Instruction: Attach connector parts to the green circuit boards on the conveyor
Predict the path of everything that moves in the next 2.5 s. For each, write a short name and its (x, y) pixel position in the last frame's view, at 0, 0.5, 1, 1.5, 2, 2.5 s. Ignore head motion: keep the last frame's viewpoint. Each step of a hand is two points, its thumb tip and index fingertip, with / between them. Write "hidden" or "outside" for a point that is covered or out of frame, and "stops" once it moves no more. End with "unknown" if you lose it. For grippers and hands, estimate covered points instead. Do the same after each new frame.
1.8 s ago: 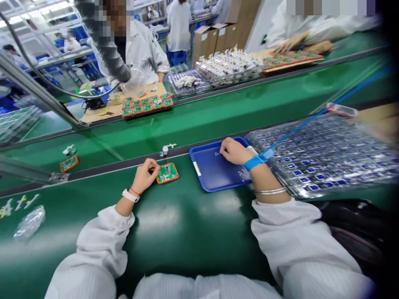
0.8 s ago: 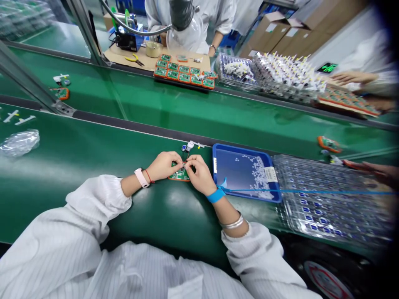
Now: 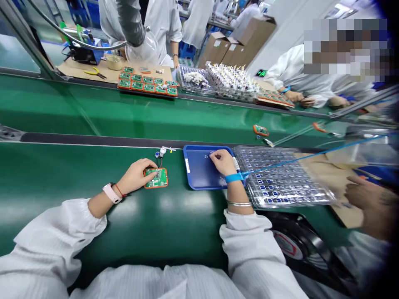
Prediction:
left hand: (156, 172)/(157, 169) (157, 171)/(158, 170) (158, 172)/(159, 174) (156, 171)/(157, 174) (160, 193)/(161, 168) (160, 188)/(161, 166)
right hand: (211, 154)/(211, 158) (198, 156)/(198, 160) (161, 171)/(161, 174) (161, 171)/(161, 175) (179, 151)/(177, 154) (205, 132)/(190, 129)

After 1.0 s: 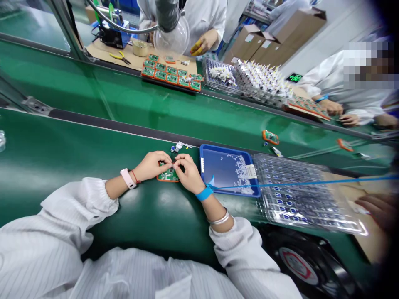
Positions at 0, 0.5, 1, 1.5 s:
left hand: (172, 165)/(172, 167) (169, 164)/(170, 168) (172, 187)/(175, 162) (172, 182)/(175, 160)
right hand: (175, 165)/(175, 169) (174, 166)/(174, 170) (197, 148)/(194, 150) (227, 132)/(211, 127)

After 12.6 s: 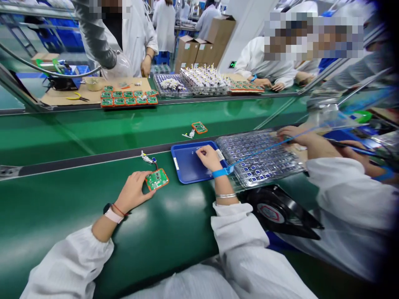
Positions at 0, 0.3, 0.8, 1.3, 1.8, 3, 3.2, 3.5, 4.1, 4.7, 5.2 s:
green circuit board with orange rim: (156, 179) (158, 179) (158, 181) (153, 189) (152, 188) (152, 188) (148, 193) (146, 195) (150, 187) (148, 117) (65, 147)
green circuit board with orange rim: (199, 127) (199, 127) (199, 127) (199, 127) (199, 127) (199, 127) (199, 127) (199, 127) (199, 127) (199, 127) (114, 131)
left hand: (155, 189)/(153, 173) (155, 189)/(153, 173) (159, 190)/(156, 173) (155, 179)/(156, 179) (154, 179)/(155, 183) (155, 177)/(157, 178) (156, 178)/(158, 178) (155, 180)/(157, 182) (161, 189)/(157, 177) (151, 130)/(142, 118) (119, 141)/(101, 140)
right hand: (198, 152)/(198, 155) (195, 152)/(194, 155) (195, 153)/(195, 156) (158, 177)/(158, 181) (159, 179)/(159, 183) (181, 156)/(180, 160) (158, 176)/(158, 180) (159, 180)/(159, 182) (161, 176)/(161, 180) (196, 153)/(195, 154) (202, 152)/(203, 153)

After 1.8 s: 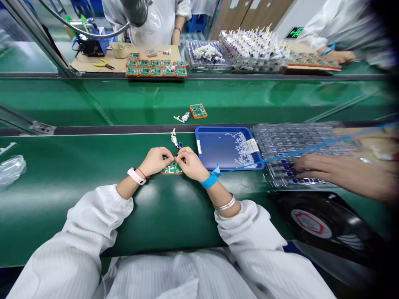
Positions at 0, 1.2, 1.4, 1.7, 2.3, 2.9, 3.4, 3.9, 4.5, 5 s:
green circuit board with orange rim: (172, 166) (176, 165) (171, 169) (167, 171) (173, 163) (189, 64) (85, 90) stops
green circuit board with orange rim: (198, 110) (198, 110) (198, 110) (198, 110) (198, 110) (198, 110) (132, 107) (153, 126) (180, 150) (174, 169)
left hand: (173, 160)/(173, 163) (174, 157)/(176, 158) (175, 158)/(177, 159) (174, 161)/(175, 163) (179, 171)/(176, 157) (176, 106)/(167, 91) (140, 115)/(123, 112) unknown
right hand: (177, 160)/(178, 164) (207, 139)/(205, 143) (178, 157)/(177, 161) (178, 161)/(178, 163) (181, 157)/(180, 161) (225, 138)/(224, 140) (233, 138)/(233, 140) (239, 138)/(236, 140) (230, 133)/(225, 135) (227, 132)/(224, 136)

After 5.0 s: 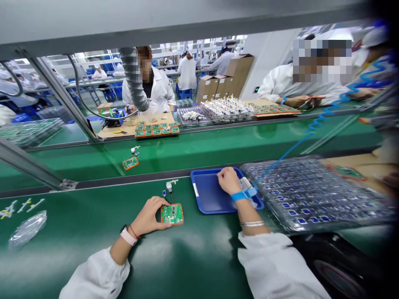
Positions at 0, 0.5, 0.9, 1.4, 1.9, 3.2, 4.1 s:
left hand: (171, 224)/(170, 206) (175, 203)/(177, 204) (173, 207)/(175, 210) stops
right hand: (219, 173)/(217, 177) (181, 201)/(180, 205) (178, 205)/(178, 210) (178, 207)/(177, 211) (177, 204)/(177, 209) (224, 173)/(225, 179) (174, 205)/(176, 209)

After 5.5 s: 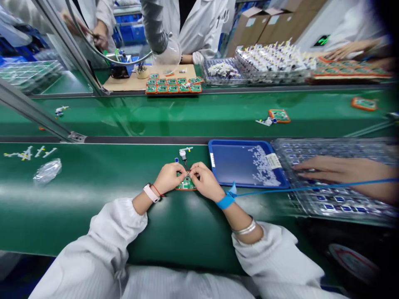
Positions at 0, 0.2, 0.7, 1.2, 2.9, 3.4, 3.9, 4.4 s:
green circuit board with orange rim: (186, 182) (186, 180) (184, 166) (168, 115) (136, 110) stops
green circuit board with orange rim: (279, 115) (279, 115) (279, 115) (279, 115) (279, 115) (279, 115) (206, 112) (183, 113)
left hand: (186, 173)/(187, 177) (185, 173)/(183, 173) (181, 170)/(177, 153) (173, 122)/(165, 111) unknown
right hand: (191, 173)/(191, 178) (191, 173)/(190, 178) (212, 158)/(211, 164) (211, 159)/(210, 165) (209, 161)/(209, 167) (229, 153)/(226, 158) (260, 151)/(258, 154) (251, 144)/(247, 147)

